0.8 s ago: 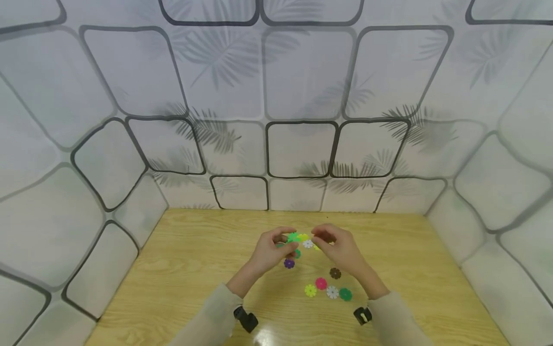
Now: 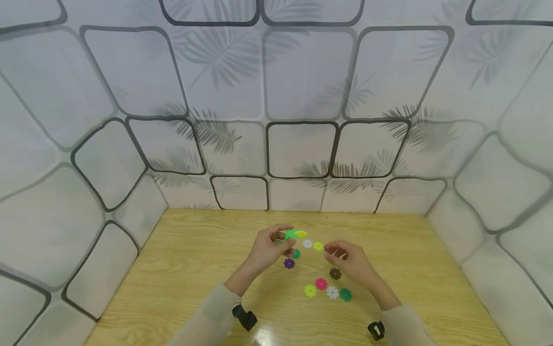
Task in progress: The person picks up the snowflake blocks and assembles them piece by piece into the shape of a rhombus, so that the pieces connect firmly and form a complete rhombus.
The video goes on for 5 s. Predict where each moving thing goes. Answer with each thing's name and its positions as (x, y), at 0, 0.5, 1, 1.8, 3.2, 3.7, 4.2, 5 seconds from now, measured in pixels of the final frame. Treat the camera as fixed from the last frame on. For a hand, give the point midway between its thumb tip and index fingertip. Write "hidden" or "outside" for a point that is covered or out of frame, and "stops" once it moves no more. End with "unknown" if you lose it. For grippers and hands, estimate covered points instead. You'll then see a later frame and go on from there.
brown snowflake block: (335, 274) (335, 274) (334, 273) (335, 272) (332, 259) (326, 247) (321, 240) (314, 234)
right hand: (324, 253) (331, 263) (334, 272) (335, 274) (333, 261) (326, 249) (321, 241) (315, 235)

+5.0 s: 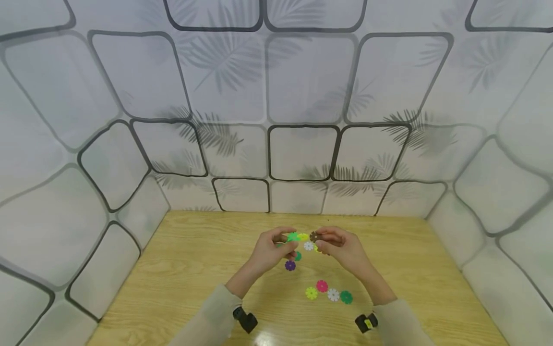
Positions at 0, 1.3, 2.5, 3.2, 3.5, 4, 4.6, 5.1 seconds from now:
left hand: (298, 236) (299, 240) (297, 248) (299, 243) stops
right hand: (316, 238) (315, 241) (314, 249) (316, 243) (315, 243) (317, 249) (319, 241) (317, 242)

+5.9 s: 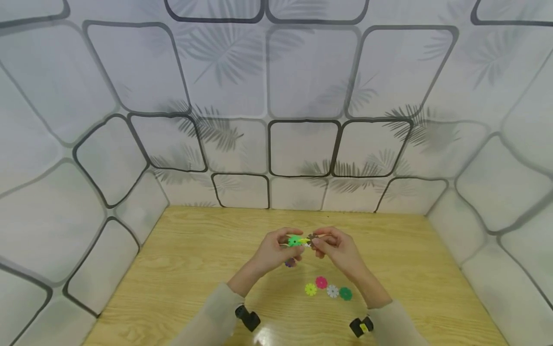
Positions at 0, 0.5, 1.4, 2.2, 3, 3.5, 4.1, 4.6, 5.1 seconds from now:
brown snowflake block: (312, 239) (309, 241) (306, 241) (304, 237) (301, 238) (301, 238) (301, 237) stops
pink snowflake block: hidden hidden hidden (339, 245) (339, 245) (339, 245) (339, 247) (335, 245) (326, 236)
right hand: (313, 237) (310, 239) (332, 238) (339, 245) (339, 244) (338, 245) (338, 247) (338, 242) (327, 233)

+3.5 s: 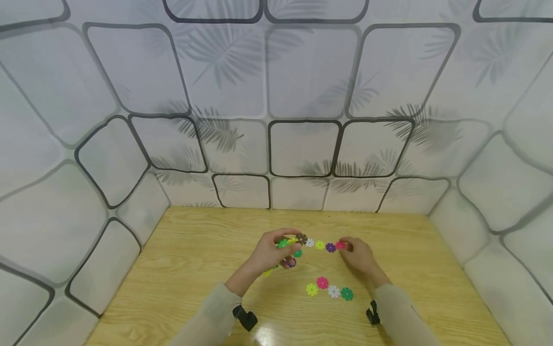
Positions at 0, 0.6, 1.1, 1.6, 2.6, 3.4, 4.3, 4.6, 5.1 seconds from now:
pink snowflake block: (340, 246) (341, 248) (336, 245) (327, 236) (315, 236) (314, 238) (312, 239) stops
right hand: (339, 246) (340, 248) (339, 243) (328, 234) (315, 235) (313, 238) (312, 241) (311, 241) (321, 240)

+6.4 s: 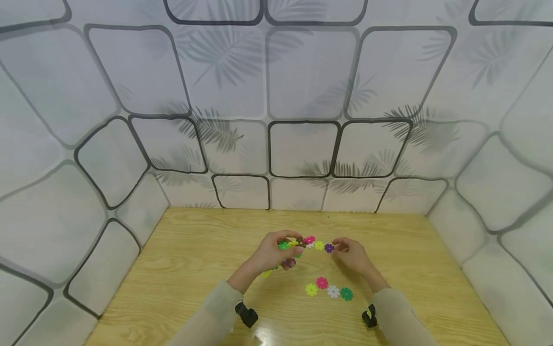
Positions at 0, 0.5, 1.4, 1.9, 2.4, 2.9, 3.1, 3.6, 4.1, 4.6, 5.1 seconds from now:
purple snowflake block: (329, 248) (329, 248) (329, 246) (329, 247) (329, 248) (328, 247) (327, 245) (323, 239) (319, 236) stops
right hand: (333, 248) (331, 248) (330, 247) (330, 247) (330, 248) (330, 246) (329, 242) (324, 236) (320, 233) stops

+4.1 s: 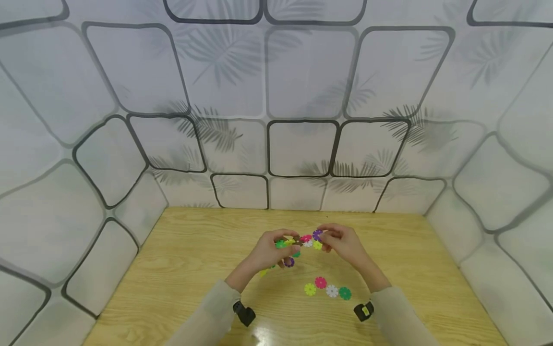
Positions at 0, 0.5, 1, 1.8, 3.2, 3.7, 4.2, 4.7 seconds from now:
chain of green and yellow snowflake blocks: (280, 244) (280, 245) (280, 244) (280, 245) (286, 261) (296, 274) stops
brown snowflake block: (296, 240) (296, 241) (296, 240) (297, 240) (299, 244) (304, 253) (299, 253) (297, 252)
purple snowflake block: (318, 235) (316, 234) (315, 233) (314, 234) (311, 233) (308, 237) (303, 235) (299, 233)
left hand: (300, 242) (299, 242) (300, 241) (300, 242) (303, 238) (303, 236) (302, 233) (300, 231)
right hand: (319, 232) (318, 231) (316, 230) (314, 232) (314, 230) (311, 232) (306, 231) (315, 231)

